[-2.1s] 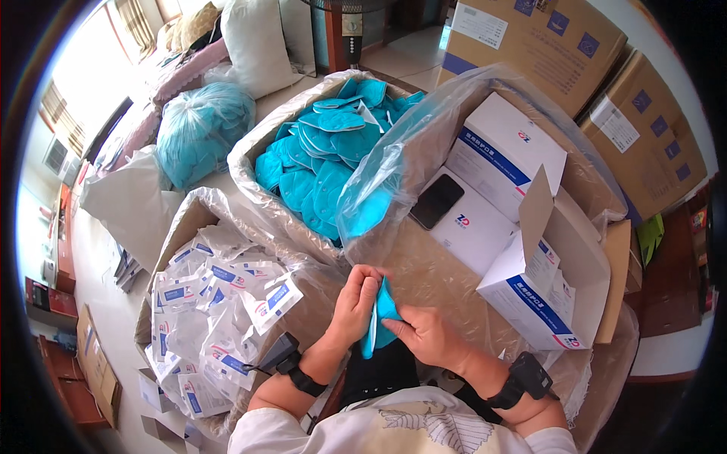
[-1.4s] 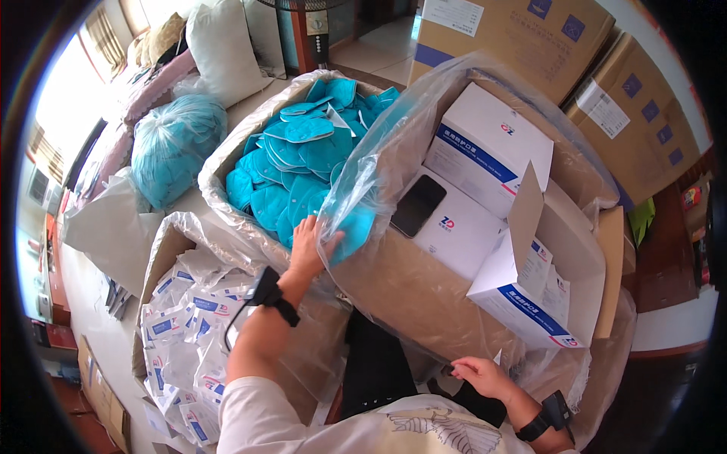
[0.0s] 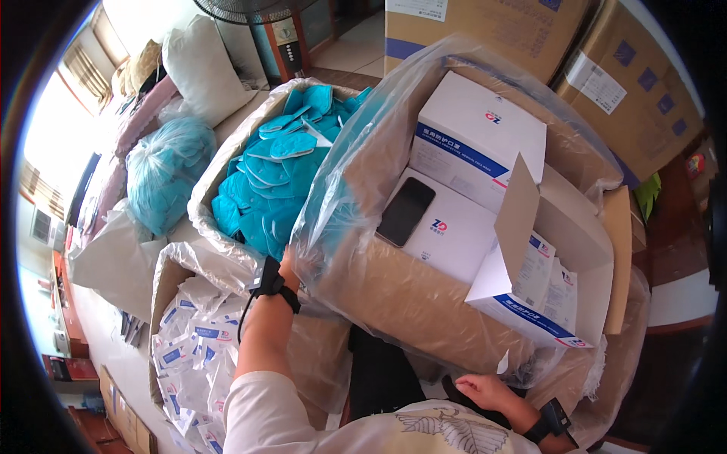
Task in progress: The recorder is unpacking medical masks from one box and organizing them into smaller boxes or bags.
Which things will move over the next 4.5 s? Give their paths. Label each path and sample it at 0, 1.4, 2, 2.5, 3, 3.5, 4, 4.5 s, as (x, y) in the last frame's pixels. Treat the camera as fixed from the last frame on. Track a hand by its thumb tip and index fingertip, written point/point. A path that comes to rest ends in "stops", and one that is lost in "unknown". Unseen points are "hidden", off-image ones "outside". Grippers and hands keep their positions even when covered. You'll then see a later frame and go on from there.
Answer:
white mask packet: (534, 270) (544, 248) (586, 272) (576, 267) (482, 379) (428, 392) (413, 377) (429, 398)
left hand: (319, 255)/(317, 252) (487, 367)/(480, 368) (613, 285)/(614, 238) (599, 267)/(616, 227) (527, 378)/(524, 368) (452, 357)/(452, 360) (419, 330)/(419, 327) (409, 355)/(405, 353)
right hand: (461, 388)/(460, 382) (575, 248)/(574, 255) (612, 292)/(607, 288) (611, 292)/(615, 264) (536, 378)/(538, 370) (474, 396)/(475, 391) (490, 420)/(490, 406) (458, 386)/(459, 373)

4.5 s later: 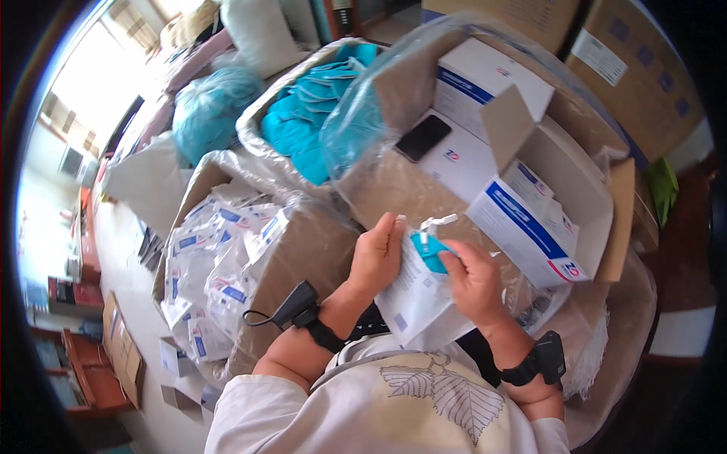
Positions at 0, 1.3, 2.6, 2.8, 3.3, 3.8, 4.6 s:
teal folded mask: (431, 252) (444, 216) (469, 271) (475, 278) (469, 285) (428, 273) (437, 264)
white elastic straps: (436, 225) (464, 187) (491, 276) (497, 281) (475, 325) (468, 286) (438, 288)
left hand: (402, 224)/(400, 227) (364, 235)/(383, 215) (443, 247)/(460, 256) (470, 273)/(472, 265) (478, 252)/(481, 230) (484, 205)/(461, 224) (508, 215)/(489, 220)
right hand: (443, 254)/(446, 245) (490, 230)/(487, 213) (460, 307)/(452, 303) (447, 324)/(443, 327) (492, 286)/(493, 284) (498, 312)/(487, 314) (436, 295)/(419, 295)

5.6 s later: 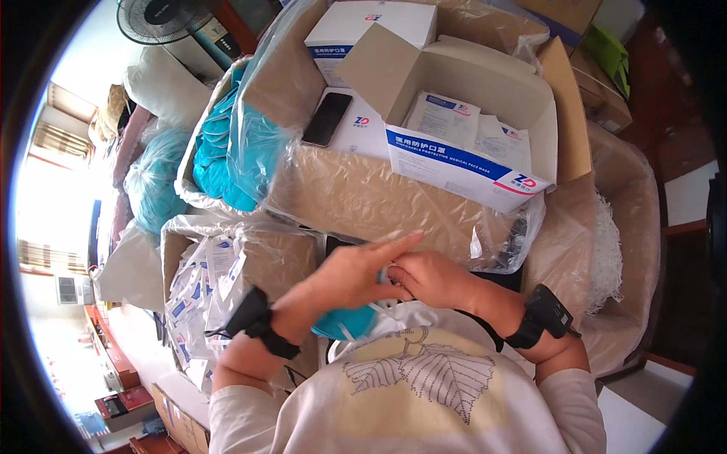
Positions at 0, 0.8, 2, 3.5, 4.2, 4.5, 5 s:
teal folded mask: (345, 320) (329, 340) (345, 322) (310, 290) (340, 282) (347, 262) (359, 287)
white elastic straps: (386, 278) (405, 322) (373, 281) (385, 347) (352, 242) (355, 238) (364, 242)
left hand: (402, 289)/(414, 233) (387, 323)/(372, 325) (376, 277)/(378, 275) (366, 348)/(366, 342) (317, 203)/(331, 202) (289, 206)/(298, 188) (327, 218)/(348, 219)
right hand: (392, 275)/(398, 273) (443, 327)/(455, 335) (389, 275)/(387, 284) (452, 353)/(462, 357) (399, 283)/(394, 285) (386, 293)/(394, 256) (374, 291)/(387, 285)

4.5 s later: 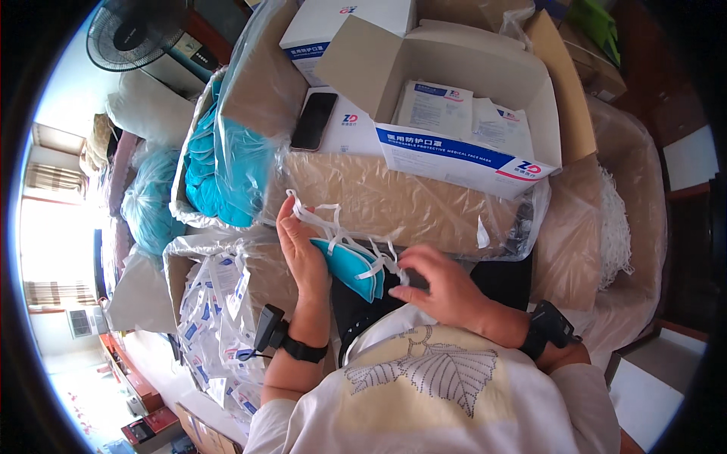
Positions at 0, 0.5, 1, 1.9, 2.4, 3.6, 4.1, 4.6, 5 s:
teal folded mask: (352, 269) (368, 293) (380, 311) (264, 267) (326, 295) (353, 279) (222, 200) (281, 236) (203, 182)
white elastic straps: (358, 244) (368, 247) (393, 243) (288, 248) (356, 260) (338, 272) (594, 254) hidden hidden
left hand: (286, 219)/(293, 198) (327, 225)/(348, 222) (388, 262)/(389, 258) (248, 227)/(260, 241) (315, 228)/(336, 256) (353, 218)/(345, 228) (180, 192)/(197, 186) (243, 232)/(266, 217) (176, 202)/(191, 200)
right hand: (395, 299)/(401, 258) (383, 298)/(396, 289) (388, 293)/(397, 294) (431, 249)/(437, 251) (356, 273)/(355, 246) (357, 271)/(364, 271) (622, 225)/(614, 215) (632, 145)/(624, 137) (575, 128)/(569, 128)

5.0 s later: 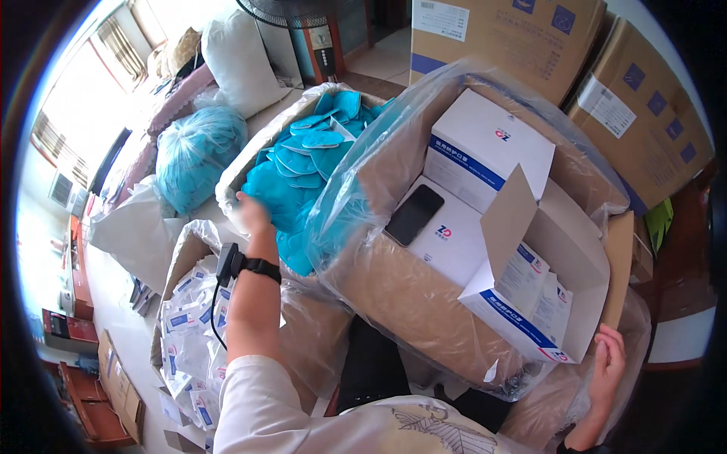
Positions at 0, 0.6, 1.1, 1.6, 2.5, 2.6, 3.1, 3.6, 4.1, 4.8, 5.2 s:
white mask packet: (523, 276) (510, 275) (520, 269) (581, 361) (419, 386) (418, 382) (434, 390) (408, 367) (203, 280) (245, 304) (245, 304)
teal mask with white straps: hidden hidden hidden hidden hidden hidden (446, 380) (476, 310) (514, 285) (463, 326) (488, 361)
left hand: (234, 194)/(247, 198) (403, 292)/(410, 284) (459, 342)/(465, 339) (556, 342)/(560, 306) (430, 328)/(425, 329) (426, 319)/(421, 320) (427, 333)/(425, 334) (365, 311)/(374, 314) (235, 296)/(234, 291) (407, 382)/(420, 360) (463, 367)/(479, 361)
right hand: (605, 343)/(601, 339) (534, 273)/(539, 281) (552, 248)/(546, 248) (606, 356)/(613, 322) (454, 396)/(459, 392) (453, 398)/(458, 395) (474, 396)/(480, 382) (518, 335)/(511, 327) (559, 310)/(546, 301) (499, 360)/(485, 349) (502, 390)/(491, 375)

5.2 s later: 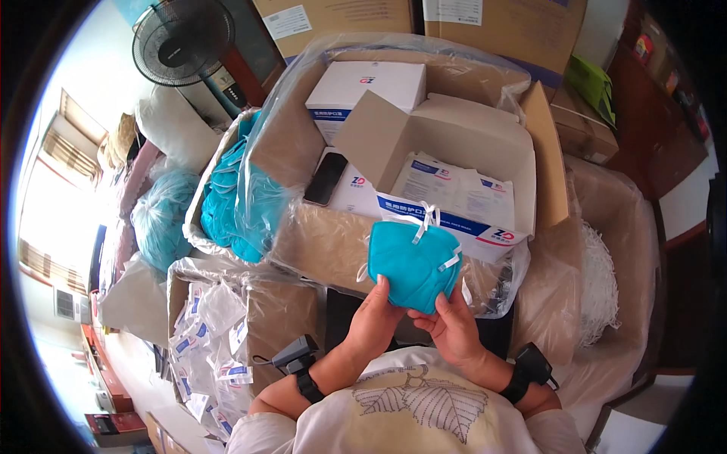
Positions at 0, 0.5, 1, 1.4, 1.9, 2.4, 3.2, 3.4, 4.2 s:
teal mask with white straps: (415, 266) (381, 266) (314, 244) (359, 268) (367, 286) (364, 290) (258, 275) (246, 273) (341, 331)
teal mask with white straps: hidden (387, 301) (492, 276) (404, 309) (383, 296) (371, 299) (261, 280) (249, 279) (341, 337)
left hand: (384, 278)/(409, 271) (371, 313)/(369, 306) (315, 279)/(301, 273) (337, 281)/(331, 244) (368, 299)/(366, 277) (344, 284)/(339, 255) (222, 202)/(235, 222) (217, 203)/(231, 226) (375, 294)/(362, 254)
right hand: (444, 292)/(432, 282) (442, 304)/(451, 279) (515, 272)/(514, 266) (426, 284)/(423, 277) (395, 264)/(405, 257) (382, 289)/(389, 282) (405, 267)/(403, 270) (419, 273)/(415, 289) (394, 299)/(405, 297)

